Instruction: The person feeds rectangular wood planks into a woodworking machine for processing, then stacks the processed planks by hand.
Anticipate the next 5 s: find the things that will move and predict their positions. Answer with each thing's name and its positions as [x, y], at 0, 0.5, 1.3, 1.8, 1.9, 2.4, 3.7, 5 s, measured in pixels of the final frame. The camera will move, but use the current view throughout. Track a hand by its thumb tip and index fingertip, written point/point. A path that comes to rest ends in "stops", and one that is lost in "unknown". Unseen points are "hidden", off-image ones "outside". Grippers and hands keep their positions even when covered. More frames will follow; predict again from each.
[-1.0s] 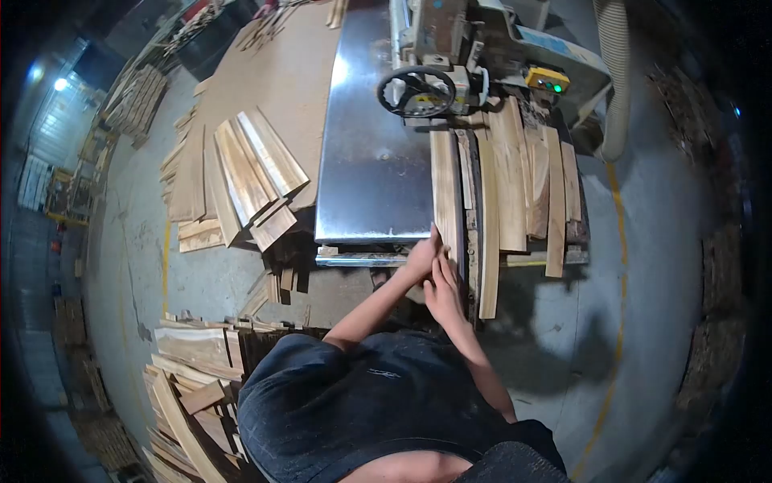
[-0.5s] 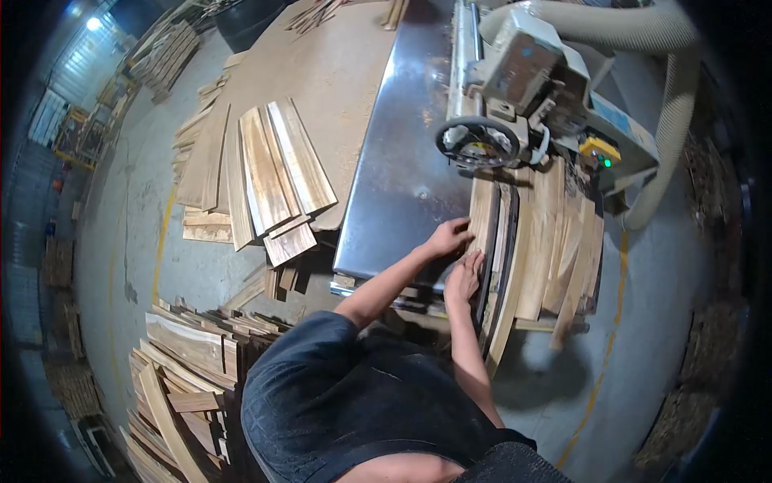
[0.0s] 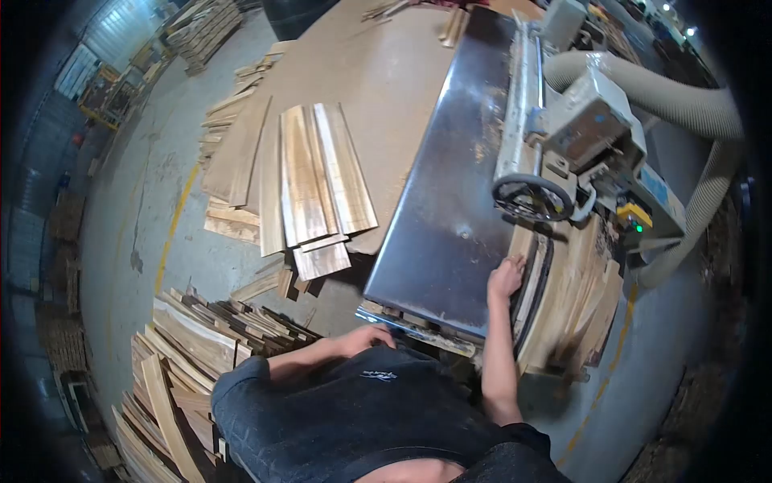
tan plank with white stripe: [345, 167] [345, 167] [341, 162] [439, 273] [467, 293] [504, 281] hidden hidden
golden wood plank: [304, 173] [304, 173] [304, 173] [304, 173] [304, 173] [304, 173] [359, 215] [509, 261]
left hand: [386, 359]/[393, 350] [386, 352]/[390, 348] [366, 197]/[348, 181] [441, 330]/[435, 308] [457, 344]/[458, 326] [504, 305]/[508, 289] [383, 283]/[371, 267] [334, 190]/[315, 184]
right hand: [507, 268]/[519, 257] [484, 282]/[493, 272] [480, 294]/[485, 286] [454, 341]/[461, 328] [451, 357]/[460, 342] [464, 348]/[485, 332] [466, 314]/[476, 301] [485, 289]/[504, 280]

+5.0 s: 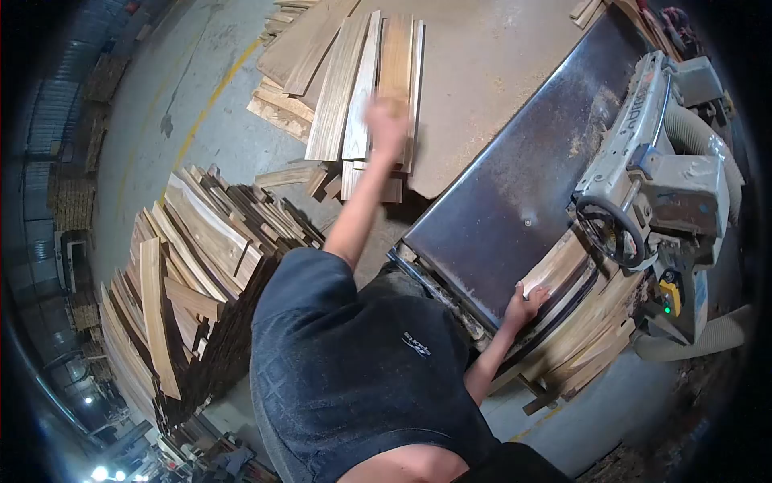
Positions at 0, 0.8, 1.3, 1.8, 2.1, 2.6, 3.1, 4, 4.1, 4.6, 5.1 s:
wide straight-grained plank: [337, 88] [436, 232] [521, 313] [550, 279] [559, 268] [572, 255] hidden hidden hidden hidden hidden
yellowish plank with white edge: hidden hidden hidden [568, 103] [559, 100] [533, 167] [496, 314] [549, 273] [552, 268] [568, 256] hidden
tapered white plank: [363, 89] [363, 89] [363, 89] [363, 89] [363, 89] [363, 89] [363, 89] [363, 89] [363, 89] [391, 122] [497, 288]
left hand: [415, 116]/[396, 100] [429, 287]/[426, 243] [490, 336]/[510, 306] [548, 221]/[553, 210] [502, 129]/[508, 108] [480, 214]/[477, 161] [460, 334]/[480, 296] [539, 220]/[548, 191] [499, 160]/[494, 133] [402, 187]/[382, 164] [467, 328]/[480, 305]
right hand: [520, 285]/[540, 285] [458, 310]/[456, 295] [468, 350]/[457, 342] [519, 308]/[503, 310] [537, 290]/[522, 293] [534, 282]/[522, 275] [446, 349]/[439, 344] [530, 300]/[516, 308] [537, 295]/[524, 301] [542, 272]/[530, 267] [444, 339]/[438, 332]

